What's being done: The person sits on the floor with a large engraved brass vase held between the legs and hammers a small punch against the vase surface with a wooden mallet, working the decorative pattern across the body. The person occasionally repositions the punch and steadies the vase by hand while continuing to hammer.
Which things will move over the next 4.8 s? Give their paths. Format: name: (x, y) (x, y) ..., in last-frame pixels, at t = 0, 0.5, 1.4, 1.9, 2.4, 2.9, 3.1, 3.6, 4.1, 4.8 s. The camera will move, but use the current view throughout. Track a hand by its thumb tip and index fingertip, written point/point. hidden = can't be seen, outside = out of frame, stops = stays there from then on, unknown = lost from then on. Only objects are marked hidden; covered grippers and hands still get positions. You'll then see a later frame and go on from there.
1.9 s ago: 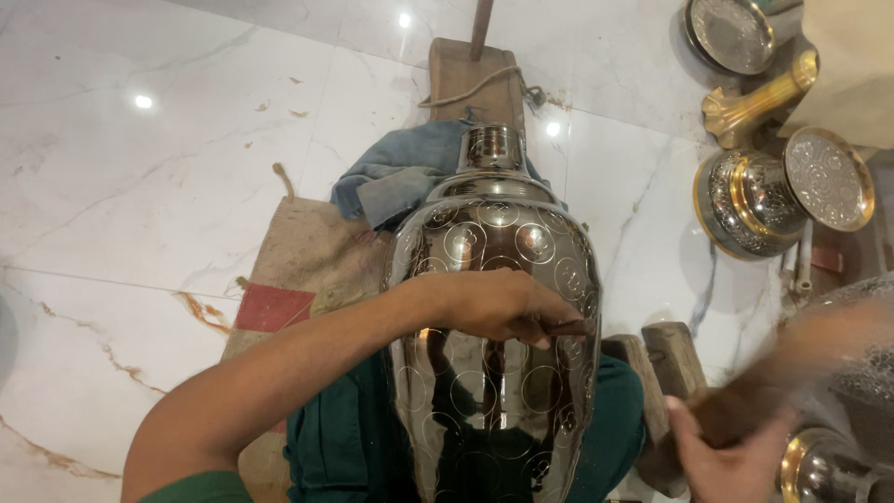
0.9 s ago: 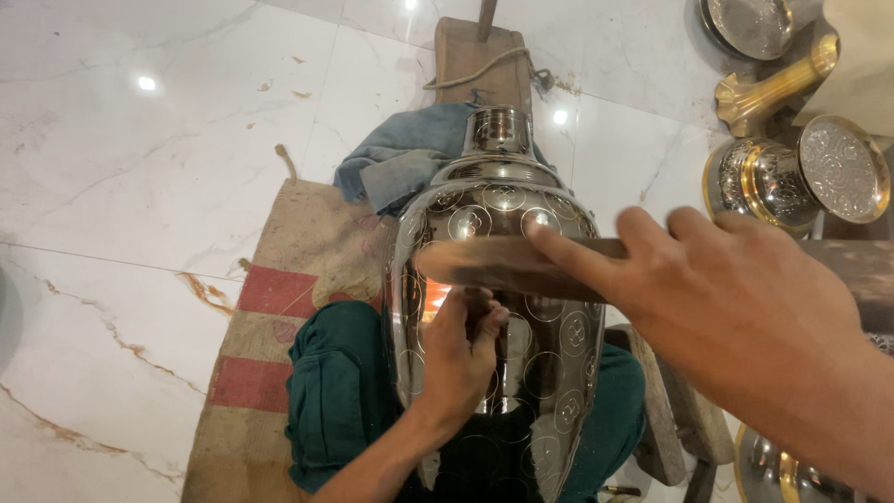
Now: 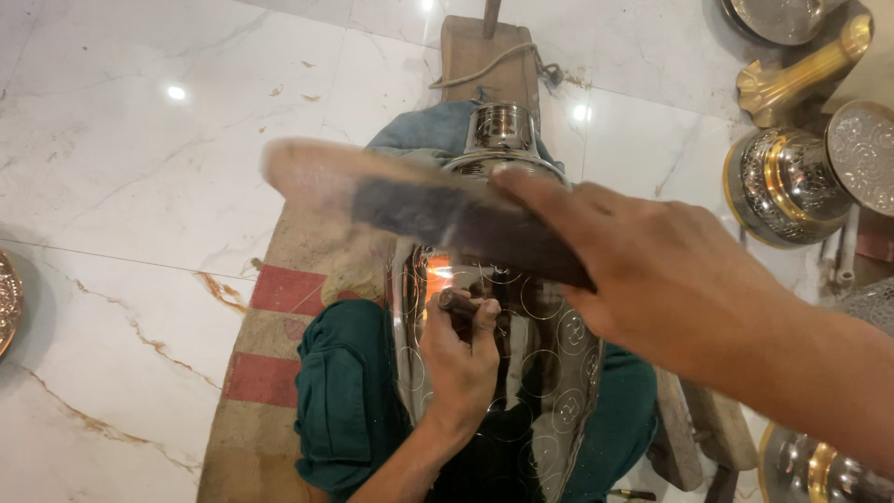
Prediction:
wooden mallet stick: (510, 235) (586, 253) (739, 333) (665, 334) (714, 330) (600, 289) (578, 303) (586, 271) (594, 282) (648, 317)
small metal punch: (461, 303) (483, 292) (550, 306) (549, 302) (550, 307) (487, 311) (484, 310) (474, 308) (480, 317) (537, 307)
left hand: (492, 302)/(473, 297) (503, 300)/(492, 287) (534, 326)/(562, 298) (539, 329)/(564, 294) (536, 333)/(562, 305) (507, 322)/(495, 300) (493, 328)/(479, 313) (503, 313)/(484, 290) (505, 315)/(489, 294) (537, 331)/(547, 298)
right hand: (580, 279)/(510, 185) (645, 285)/(564, 211) (677, 373)/(743, 335) (665, 382)/(692, 314) (679, 379)/(720, 314) (666, 313)/(588, 241) (629, 324)/(539, 264) (670, 319)/(613, 244) (664, 307)/(568, 232) (685, 346)/(705, 268)

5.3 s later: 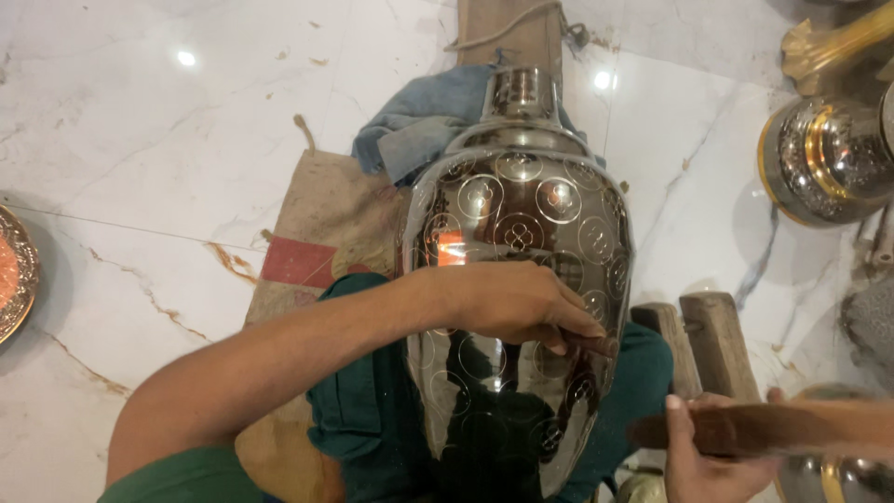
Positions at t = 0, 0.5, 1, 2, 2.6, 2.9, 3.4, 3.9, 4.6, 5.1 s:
wooden mallet stick: (775, 428) (676, 379) (694, 350) (585, 235) (568, 310) (614, 259) (561, 255) (655, 259) (669, 345) (697, 394)
small metal punch: (588, 342) (585, 286) (578, 302) (491, 282) (488, 288) (486, 291) (481, 295) (527, 277) (580, 311) (579, 296)
left hand: (560, 353)/(604, 334) (566, 311)/(608, 275) (555, 319)/(601, 299) (515, 296)/(502, 282) (492, 313)/(486, 293) (516, 294)/(496, 276) (513, 298)/(494, 288) (533, 300)/(535, 277) (565, 334)/(589, 307) (573, 299)/(607, 280)
right hand: (664, 398)/(704, 389) (653, 413)/(722, 377) (709, 378)/(785, 345) (684, 278)/(614, 202) (646, 314)/(550, 268) (730, 298)/(632, 226) (647, 282)/(560, 210) (697, 299)/(666, 214) (686, 378)/(737, 329) (659, 413)/(716, 387)

